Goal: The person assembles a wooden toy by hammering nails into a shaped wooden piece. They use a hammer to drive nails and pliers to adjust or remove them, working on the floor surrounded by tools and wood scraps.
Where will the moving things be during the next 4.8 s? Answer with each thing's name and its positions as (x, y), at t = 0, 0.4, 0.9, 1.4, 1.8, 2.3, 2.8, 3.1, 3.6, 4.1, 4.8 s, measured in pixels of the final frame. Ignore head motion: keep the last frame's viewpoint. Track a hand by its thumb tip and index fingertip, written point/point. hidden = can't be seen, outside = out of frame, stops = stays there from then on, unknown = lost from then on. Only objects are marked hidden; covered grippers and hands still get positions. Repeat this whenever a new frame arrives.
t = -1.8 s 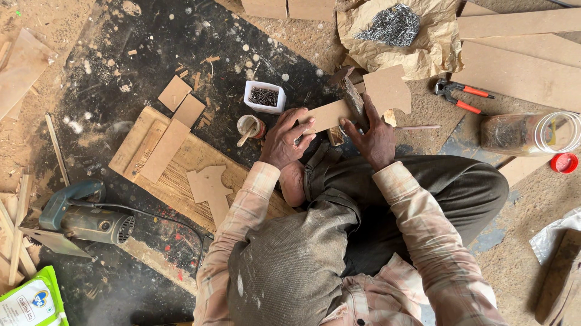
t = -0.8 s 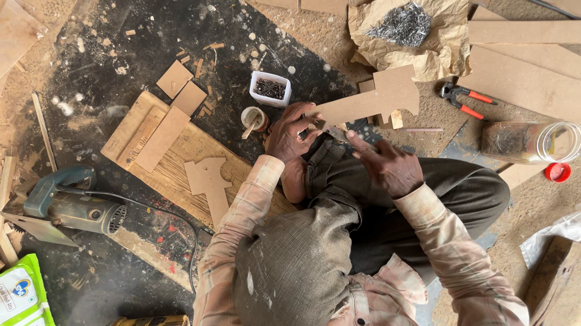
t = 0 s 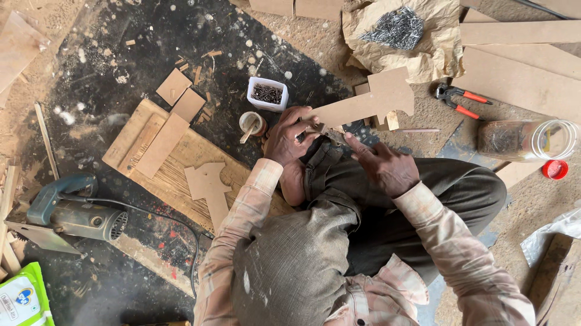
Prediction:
hammer with wooden handle: (340, 139) (341, 138) (347, 107) stops
left hand: (316, 135)/(316, 121) (316, 135)/(316, 120) (314, 135)/(313, 121) (318, 118)/(314, 88) (318, 121)/(317, 107) (321, 119)/(319, 112) (317, 137)/(315, 106) (310, 137)/(316, 101) (312, 133)/(320, 116) (314, 126)/(319, 116) (314, 137)/(307, 105)
right hand: (356, 160)/(349, 138) (357, 161)/(351, 137) (333, 129)/(373, 96) (328, 126)/(369, 95) stops

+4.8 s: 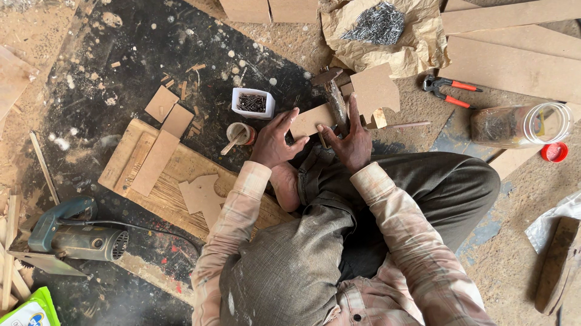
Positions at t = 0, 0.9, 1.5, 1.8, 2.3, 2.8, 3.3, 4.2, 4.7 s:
hammer with wooden handle: (338, 104) (417, 106) (393, 121) stops
red-handled pliers: (447, 89) (447, 89) (447, 89) (453, 94) (458, 100) (462, 78) (367, 105) (313, 121) (309, 126)
long shaped wooden cutout: (348, 102) (345, 104) (345, 106) (345, 107) (351, 105) (352, 105) (345, 107) (360, 101) (359, 101)
right hand: (318, 129)/(356, 95) (396, 116)/(403, 120) (432, 80)/(450, 60) (432, 74)/(463, 61) (441, 91)/(504, 100) (457, 112)/(460, 101) (393, 94)/(376, 99) (327, 120)/(318, 115) (315, 127)/(311, 109)

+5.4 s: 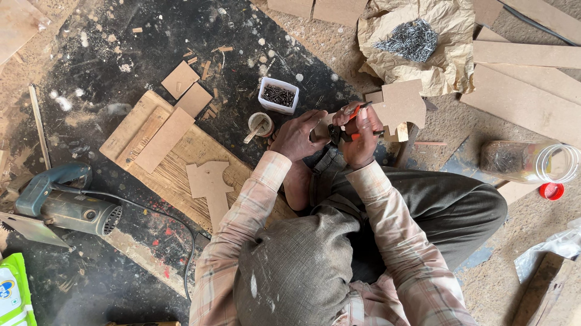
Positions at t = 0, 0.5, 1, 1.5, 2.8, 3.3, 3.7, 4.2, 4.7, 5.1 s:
red-handled pliers: (350, 127) (344, 126) (341, 125) (394, 116) (398, 128) (397, 126) stops
long shaped wooden cutout: (381, 110) (378, 112) (378, 111) (364, 115) (388, 115) stops
left hand: (328, 141)/(324, 111) (324, 138)/(324, 113) (326, 140)/(324, 113) (324, 141)/(322, 112) (344, 144)/(344, 128) (340, 143)/(350, 127) (302, 133)/(308, 129) (306, 137)/(312, 134) stops
right hand: (364, 113)/(349, 116) (343, 121)/(332, 119) (345, 124)/(334, 120) (437, 100)/(410, 97) (421, 109)/(393, 110) (420, 110)/(395, 102) stops

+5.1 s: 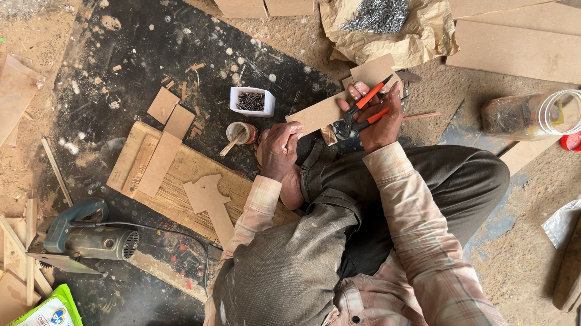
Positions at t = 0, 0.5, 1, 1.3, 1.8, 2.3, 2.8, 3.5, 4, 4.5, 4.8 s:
hammer with wooden handle: (406, 83) (406, 83) (406, 83) (406, 83) (406, 83) (406, 83) (413, 95) (336, 143) (325, 144) (332, 141) (332, 140)
red-handled pliers: (364, 109) (361, 110) (364, 111) (417, 104) (417, 109) (411, 108) (405, 125) stops
left hand: (297, 134)/(299, 127) (297, 133)/(297, 127) (296, 132)/(296, 125) (298, 132)/(295, 126) (298, 132)/(296, 125) (302, 127)/(299, 122) (308, 131)/(302, 125) stops
right hand: (403, 85)/(375, 83) (404, 85)/(376, 83) (410, 82)/(378, 84) (458, 73)/(428, 77) (431, 73)/(426, 84) (392, 98)/(418, 93) (408, 99)/(426, 100) (357, 155)/(357, 127) stops

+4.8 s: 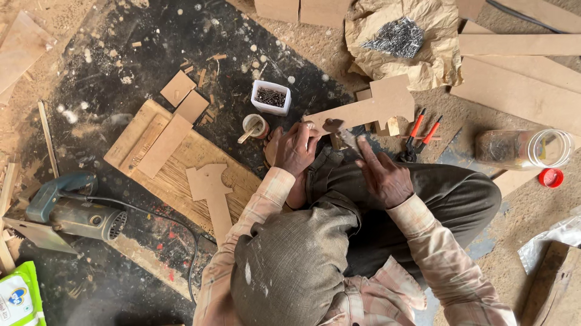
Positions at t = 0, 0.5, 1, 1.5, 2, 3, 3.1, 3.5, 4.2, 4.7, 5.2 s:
hammer with wooden handle: (350, 141) (347, 142) (359, 120) (359, 108) (359, 107) (347, 139) (339, 141) stops
left hand: (317, 136)/(312, 130) (317, 133)/(312, 126) (306, 138)/(309, 125) (316, 141)/(311, 117) stops
right hand: (357, 165)/(361, 138) (356, 164)/(360, 137) (353, 139)/(374, 111) (343, 126)/(367, 103) (344, 125)/(367, 103) (356, 163)/(357, 138) (355, 168)/(352, 141) stops

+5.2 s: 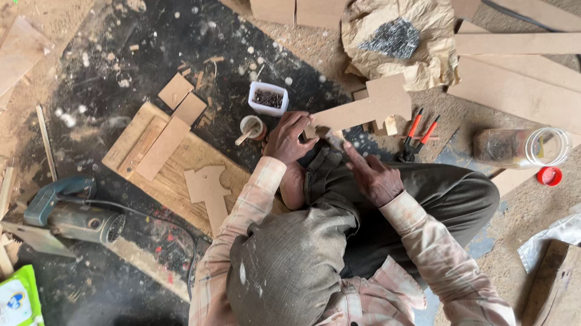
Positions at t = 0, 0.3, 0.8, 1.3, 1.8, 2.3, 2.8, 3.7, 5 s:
hammer with wooden handle: (337, 143) (337, 142) (334, 144) (341, 142) (408, 105) (411, 95) (404, 94) (407, 96) (400, 111)
left hand: (315, 141)/(310, 119) (314, 140)/(310, 119) (314, 139)/(310, 119) (314, 139)/(309, 118) (311, 143)/(310, 112) (345, 133)/(333, 98) (340, 132)/(331, 101) (269, 94)/(264, 86) (343, 56)/(340, 47)
right hand: (350, 168)/(349, 144) (351, 166)/(350, 143) (351, 170)/(347, 148) (350, 168)/(348, 145) (396, 125)/(410, 121) (391, 111)/(408, 117) (386, 112)/(398, 119) (388, 114)/(398, 122) (380, 127)/(386, 129)

